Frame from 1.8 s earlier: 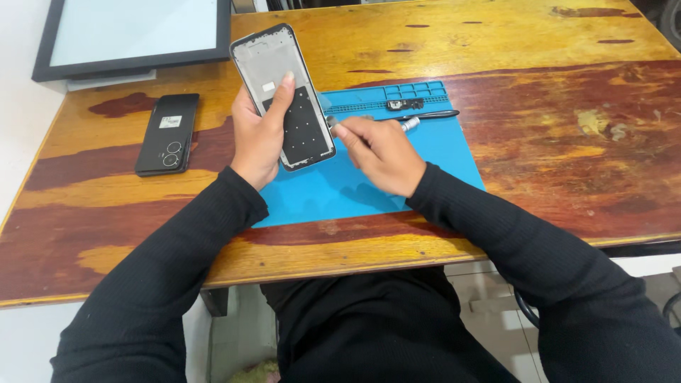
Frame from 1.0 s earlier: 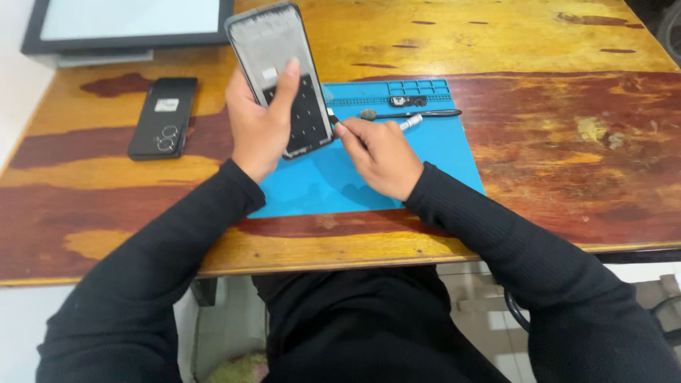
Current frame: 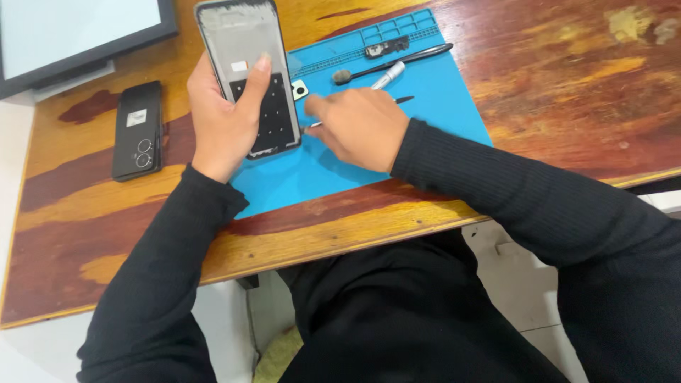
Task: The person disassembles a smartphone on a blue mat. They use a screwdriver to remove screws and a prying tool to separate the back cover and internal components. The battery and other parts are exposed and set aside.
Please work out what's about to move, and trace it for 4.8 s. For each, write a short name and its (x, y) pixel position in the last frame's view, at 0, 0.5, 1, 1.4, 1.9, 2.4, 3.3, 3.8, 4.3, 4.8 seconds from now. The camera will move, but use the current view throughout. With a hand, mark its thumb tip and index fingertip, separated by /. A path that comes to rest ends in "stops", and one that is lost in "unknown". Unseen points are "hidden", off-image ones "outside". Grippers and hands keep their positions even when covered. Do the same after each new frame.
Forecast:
disassembled smartphone: (249, 78) (284, 116) (284, 120) (292, 111) (285, 120) (284, 121) (283, 122) (287, 121) stops
metal prying tool: (356, 114) (302, 165) (328, 141) (317, 144) (328, 141) (321, 144) (314, 147) (316, 146) stops
left hand: (265, 61)/(259, 49) (300, 105)/(304, 94) (299, 111)/(305, 99) (310, 102)/(314, 93) (303, 113)/(304, 104) (304, 114)/(306, 106) (299, 110)/(303, 96) (303, 112)/(306, 96) stops
right hand: (313, 132)/(318, 116) (307, 174)/(312, 159) (306, 176)/(301, 164) (306, 175)/(292, 171) (307, 171)/(299, 165) (316, 160)/(298, 161) (312, 166)/(294, 166) (315, 163)/(299, 164) (311, 162)/(299, 161) (308, 171)/(297, 167)

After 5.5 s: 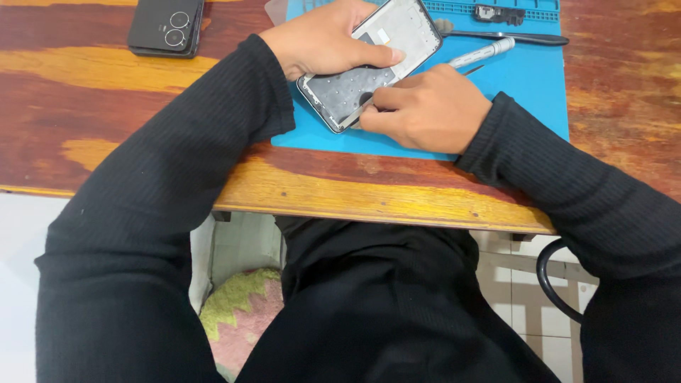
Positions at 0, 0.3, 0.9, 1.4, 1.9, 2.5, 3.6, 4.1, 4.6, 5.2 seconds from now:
left hand: (397, 58)/(400, 40) (396, 59)/(399, 45) (399, 59)/(399, 44) (398, 60)/(398, 47) (397, 50)/(399, 24) (396, 56)/(400, 33) (401, 56)/(402, 39) (400, 57)/(397, 45) (397, 61)/(396, 51) (398, 58)/(400, 51)
right hand: (386, 122)/(375, 115) (384, 124)/(370, 116) (385, 126)/(372, 117) (384, 123)/(369, 117) (374, 140)/(360, 126) (389, 121)/(378, 114) (394, 112)/(390, 106) (395, 111)/(387, 106) (388, 118)/(373, 111) (382, 120)/(371, 115)

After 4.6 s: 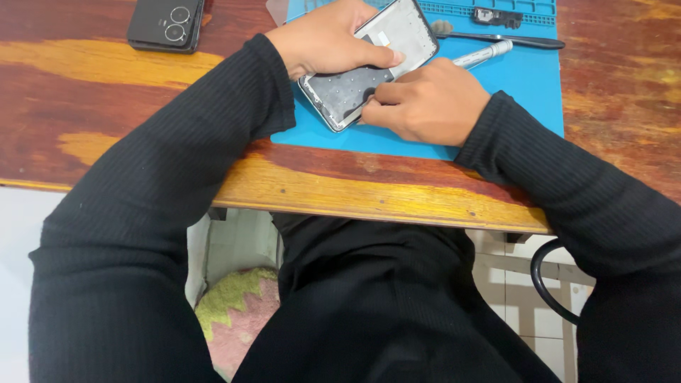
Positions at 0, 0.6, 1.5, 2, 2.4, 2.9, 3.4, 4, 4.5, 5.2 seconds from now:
disassembled smartphone: (369, 63) (369, 61) (380, 26) (369, 4) outside outside outside (348, 2) (358, 18) (352, 10)
metal prying tool: (405, 97) (399, 101) (455, 70) (417, 93) (425, 76) (426, 66) (416, 71) hidden hidden hidden
left hand: (397, 60)/(395, 51) (398, 57)/(399, 51) (400, 14)/(399, 2) outside outside outside outside outside outside outside
right hand: (387, 117)/(373, 109) (381, 118)/(370, 113) (394, 116)/(414, 96) (408, 94)/(411, 95) (410, 70)/(414, 72) (414, 64)/(419, 65) (411, 70)/(414, 73) (414, 86)/(408, 49) (413, 87)/(405, 45) (403, 91)/(393, 68)

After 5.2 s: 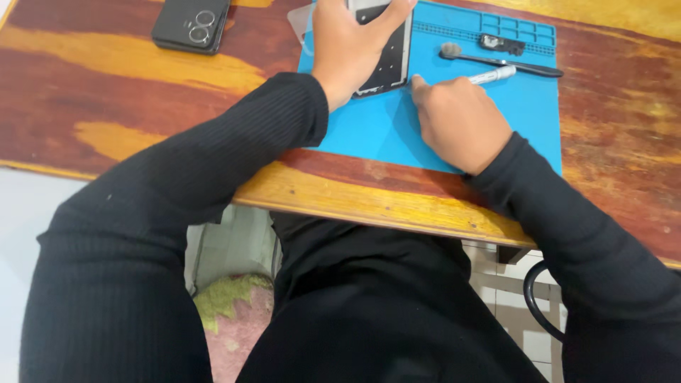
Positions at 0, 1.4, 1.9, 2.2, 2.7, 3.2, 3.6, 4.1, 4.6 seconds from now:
disassembled smartphone: (381, 23) (390, 6) outside outside outside (386, 8) (397, 29) stops
metal prying tool: hidden (451, 99) (455, 99) (462, 96) (454, 112) (477, 82) (452, 98) stops
left hand: (406, 4)/(390, 7) outside outside outside outside outside outside outside outside
right hand: (422, 104)/(414, 81) (427, 106)/(413, 94) (426, 108)/(425, 101) (426, 98)/(425, 93) (435, 66)/(430, 85) (446, 58)/(437, 71) (427, 79)/(417, 102) (425, 79)/(427, 112) (424, 76)/(424, 109)

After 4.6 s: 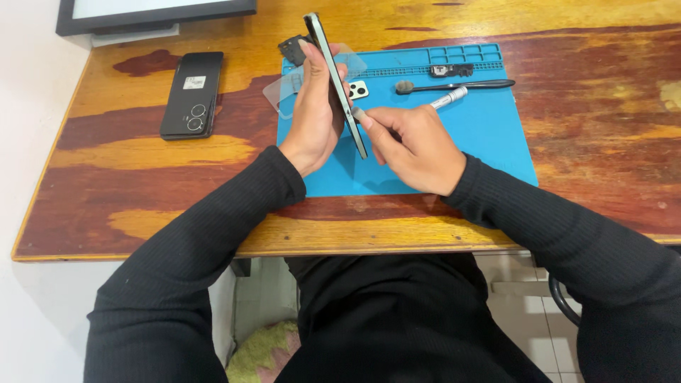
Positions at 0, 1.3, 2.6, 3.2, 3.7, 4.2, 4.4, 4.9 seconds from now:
disassembled smartphone: (336, 85) (339, 69) (348, 55) (362, 71) (360, 71) stops
metal prying tool: (390, 132) (405, 112) (423, 93) (419, 111) (419, 112) (405, 122) (403, 123) (426, 116)
left hand: (303, 49)/(342, 49) (319, 50)/(330, 42) (351, 60)/(334, 51) (375, 80)/(351, 53) (376, 82)/(349, 55) (374, 80)/(350, 57) (376, 79)/(351, 57) (370, 79)/(340, 58)
right hand: (362, 122)/(373, 147) (368, 116)/(383, 116) (390, 94)/(387, 93) (391, 134)/(392, 127) (396, 135)/(406, 126) (391, 138)/(404, 129) (390, 140)/(404, 130) (397, 122)/(395, 125)

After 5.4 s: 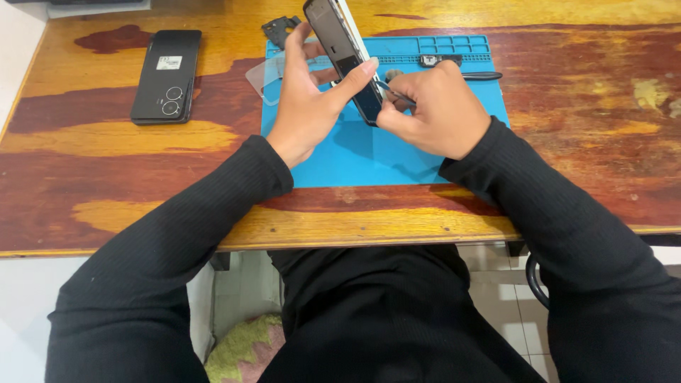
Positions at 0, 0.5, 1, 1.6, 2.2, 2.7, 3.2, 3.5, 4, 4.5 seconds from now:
disassembled smartphone: (347, 57) (345, 60) (331, 63) (340, 77) (334, 76) (316, 66) stops
metal prying tool: (408, 102) (412, 96) (400, 75) (400, 129) (399, 135) (413, 140) hidden hidden hidden hidden
silver precision screwdriver: (447, 81) (447, 81) (447, 81) (447, 81) (447, 81) (418, 105) (375, 125) stops
left hand: (368, 75)/(318, 19) (356, 72)/(323, 28) (294, 26)/(353, 20) (317, 48)/(368, 40) (314, 47)/(366, 37) (315, 71)/(336, 28) (311, 68)/(338, 33) (313, 66)/(340, 36) (317, 66)/(340, 37) (319, 58)/(332, 33)
right hand: (389, 110)/(399, 109) (386, 96)/(393, 112) (403, 70)/(398, 93) (379, 133)/(381, 121) (375, 139)/(387, 126) (416, 111)/(416, 98) (356, 132)/(363, 127) (356, 126)/(364, 121) (358, 124)/(366, 121) (347, 125)/(369, 127)

